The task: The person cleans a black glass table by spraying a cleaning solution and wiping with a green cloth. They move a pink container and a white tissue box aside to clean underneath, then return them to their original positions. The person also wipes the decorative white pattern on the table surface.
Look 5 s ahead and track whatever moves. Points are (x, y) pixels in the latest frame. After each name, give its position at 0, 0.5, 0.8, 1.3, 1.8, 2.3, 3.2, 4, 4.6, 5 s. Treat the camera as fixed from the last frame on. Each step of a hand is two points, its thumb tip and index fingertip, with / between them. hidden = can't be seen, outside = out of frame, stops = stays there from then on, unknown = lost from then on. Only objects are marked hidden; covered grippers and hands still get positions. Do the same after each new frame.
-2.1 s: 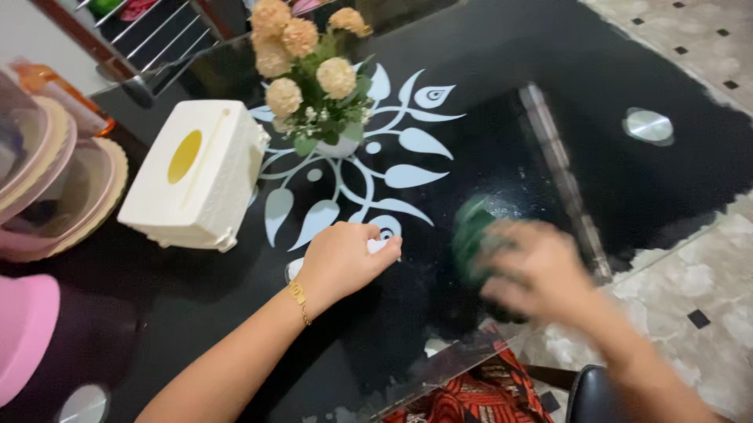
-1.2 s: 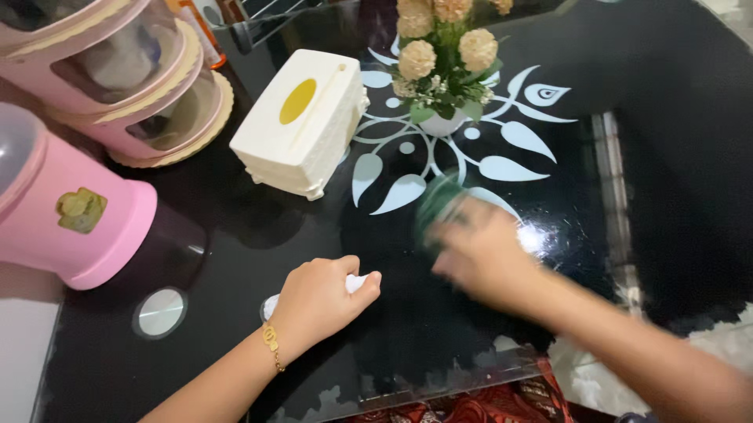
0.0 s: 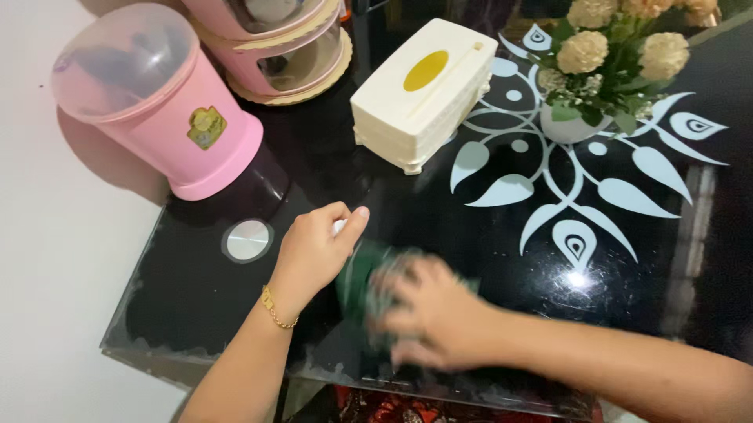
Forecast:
green cloth: (376, 288) (350, 296) (343, 166) (282, 158) (293, 124) (280, 125) (199, 216) (186, 277) (180, 251) (281, 308)
small clear spray bottle with white top: (324, 239) (299, 237) (271, 214) (240, 211) (223, 234) (214, 244) (168, 362) (166, 347) (163, 376) (189, 363)
left hand: (366, 213)/(352, 238) (345, 204)/(326, 228) (306, 180)/(294, 209) (248, 169)/(254, 199) (253, 176)/(254, 200) (236, 173)/(241, 203) (142, 326)/(172, 341) (164, 314)/(183, 339) (139, 350)/(168, 360) (174, 331)/(193, 326)
right hand: (399, 357)/(383, 328) (375, 339)/(358, 309) (334, 211)/(333, 180) (292, 208)/(284, 184) (288, 153)/(285, 127) (278, 156)/(267, 129) (212, 258)/(199, 234) (209, 301)/(187, 283) (204, 277)/(183, 264) (307, 324)/(297, 313)

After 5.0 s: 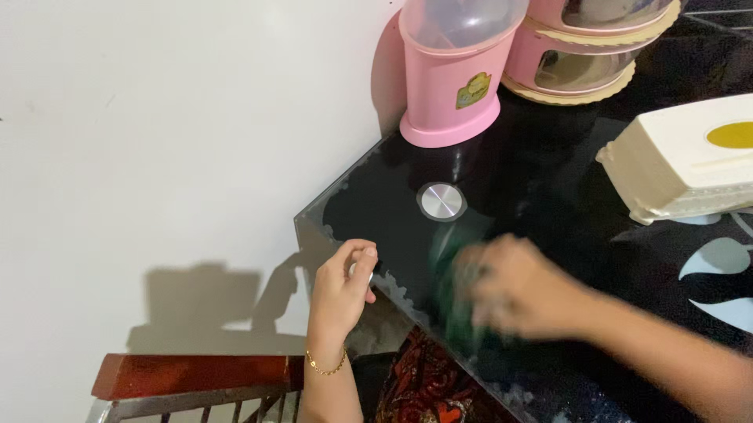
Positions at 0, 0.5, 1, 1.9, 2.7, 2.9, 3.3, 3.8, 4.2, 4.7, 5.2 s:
green cloth: (461, 288) (465, 319) (475, 345) (492, 201) (491, 170) (528, 123) outside outside (426, 20) (469, 125) (479, 105)
small clear spray bottle with white top: (364, 278) (382, 292) (400, 297) (396, 231) (400, 129) (412, 127) (421, 131) (425, 141) (424, 131) (423, 118) (422, 103)
left hand: (372, 247)/(376, 250) (399, 267)/(389, 245) (428, 280)/(423, 255) (411, 175)/(412, 207) (418, 99)/(385, 81) (434, 103)/(388, 70) (446, 112)/(403, 62) (449, 124)/(413, 73) (426, 121)/(389, 103) (426, 93)/(394, 38) (437, 68)/(413, 4)
right hand: (479, 318)/(474, 302) (499, 360)/(478, 337) (512, 407)/(497, 379) (484, 248)/(487, 221) (494, 199)/(492, 175) (507, 149)/(520, 132) outside outside (413, 87)/(413, 76) (458, 164)/(458, 147) (443, 131)/(468, 101)

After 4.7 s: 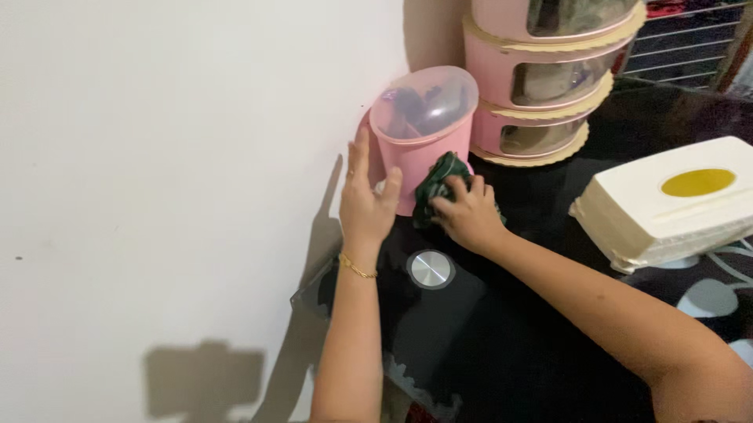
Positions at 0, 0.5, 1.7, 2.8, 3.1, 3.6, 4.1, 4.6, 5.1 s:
green cloth: (442, 186) (448, 168) (447, 196) (454, 209) (403, 235) (398, 106) (475, 112) (460, 180) (390, 127)
small clear spray bottle with white top: (399, 189) (395, 178) (393, 180) (383, 193) (389, 189) (399, 200) (396, 179) (396, 187) (358, 195)
left hand: (398, 170)/(363, 129) (403, 148)/(376, 101) (401, 154)/(379, 103) (400, 160)/(376, 110) (398, 164)/(375, 116) (412, 175)/(384, 132) (414, 170)/(387, 125) (407, 165)/(378, 116) (366, 161)/(344, 124)
right hand: (439, 220)/(436, 205) (420, 194)/(437, 166) (431, 214)/(446, 188) (435, 221)/(445, 202) (392, 239)/(384, 218) (384, 108)/(389, 79) (487, 103)/(504, 87) (465, 180)/(479, 160) (395, 178)/(381, 164)

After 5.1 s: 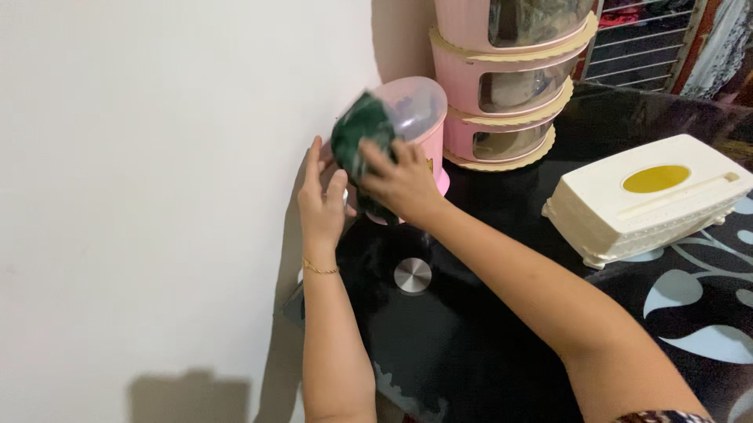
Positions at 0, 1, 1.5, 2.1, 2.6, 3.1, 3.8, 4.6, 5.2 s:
green cloth: (362, 141) (445, 134) (434, 167) (434, 139) (371, 145) (439, 142) (434, 163) (418, 186) (383, 261)
small clear spray bottle with white top: (337, 209) (364, 187) (370, 195) (357, 192) (350, 206) (358, 208) (369, 193) (366, 202) (371, 202)
pink cutlery holder with clear lid: (401, 147) (396, 150) (394, 148) (391, 148) (399, 138) (400, 145) (409, 139) (405, 140) (415, 139)
left hand: (341, 175)/(318, 142) (384, 172)/(360, 123) (393, 179)/(351, 138) (381, 172)/(344, 126) (356, 170)/(344, 131) (368, 172)/(346, 128) (388, 173)/(356, 123) (376, 176)/(362, 132) (378, 177)/(363, 135)
right hand: (371, 190)/(357, 177) (455, 116)/(461, 93) (442, 159)/(451, 138) (444, 134)/(436, 107) (361, 178)/(342, 154) (451, 130)/(442, 102) (445, 157)/(454, 124) (431, 196)/(418, 175) (383, 256)/(372, 245)

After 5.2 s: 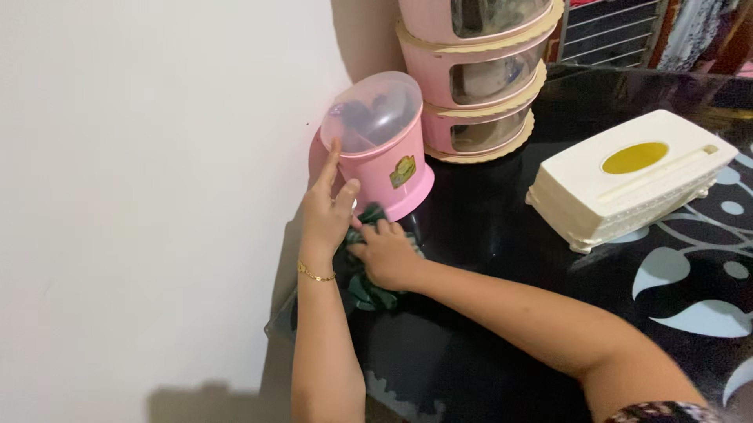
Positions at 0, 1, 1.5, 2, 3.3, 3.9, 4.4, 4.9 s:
green cloth: (372, 264) (675, 342) (744, 275) (649, 206) (602, 276) (687, 233) (577, 247) (677, 247)
small clear spray bottle with white top: (348, 209) (543, 257) (526, 288) (505, 280) (501, 273) (505, 279) (467, 257) (462, 265)
white tissue box with yellow oval: (628, 177) (677, 191) (640, 240) (613, 240) (656, 231) (625, 234) (587, 205) (566, 240)
left hand: (353, 183)/(335, 139) (635, 269)/(624, 201) (632, 323)/(579, 229) (590, 294)/(519, 203) (577, 281)/(523, 179) (597, 298)/(543, 213) (535, 241)/(502, 216) (526, 272)/(510, 217)
right hand: (371, 259)/(359, 248) (665, 358)/(640, 320) outside/(745, 232) (624, 200)/(622, 177) (572, 258)/(557, 248) (652, 266)/(641, 247) (575, 251)/(576, 236) (702, 196)/(680, 182)

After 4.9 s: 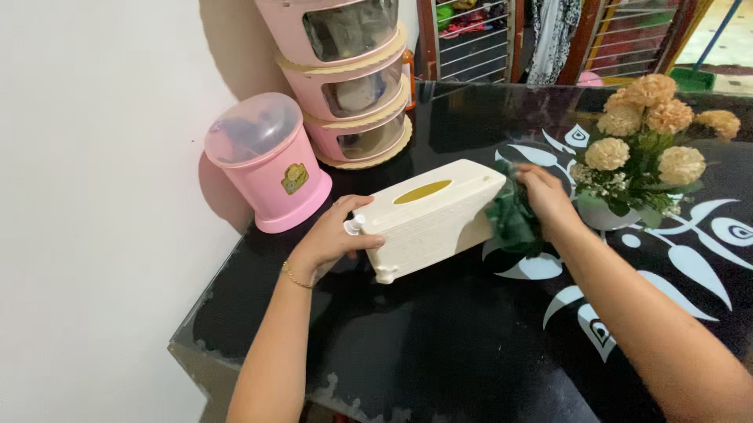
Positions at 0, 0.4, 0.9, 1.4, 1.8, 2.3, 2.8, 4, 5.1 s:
green cloth: (512, 214) (523, 266) (477, 240) (435, 232) (420, 196) (406, 164) (403, 243) (457, 218) (493, 214)
small clear spray bottle with white top: (333, 244) (325, 251) (345, 282) (328, 274) (329, 273) (325, 275) (327, 275) (347, 283) (347, 273)
white tissue box with yellow oval: (427, 217) (424, 227) (396, 215) (406, 215) (403, 220) (405, 222) (399, 215) (416, 212) (414, 202)
left hand: (381, 242)/(373, 201) (363, 251)/(370, 199) (414, 276)/(360, 214) (393, 280)/(372, 212) (397, 275)/(369, 211) (394, 277)/(369, 212) (394, 280)/(369, 212) (423, 276)/(378, 217) (426, 261)/(369, 209)
right hand: (517, 171)/(507, 163) (520, 231)/(504, 216) (484, 231)/(461, 204) (421, 233)/(407, 221) (390, 213)/(390, 201) (383, 174)/(373, 173) (409, 262)/(400, 258) (453, 229)/(441, 215) (486, 190)/(483, 180)

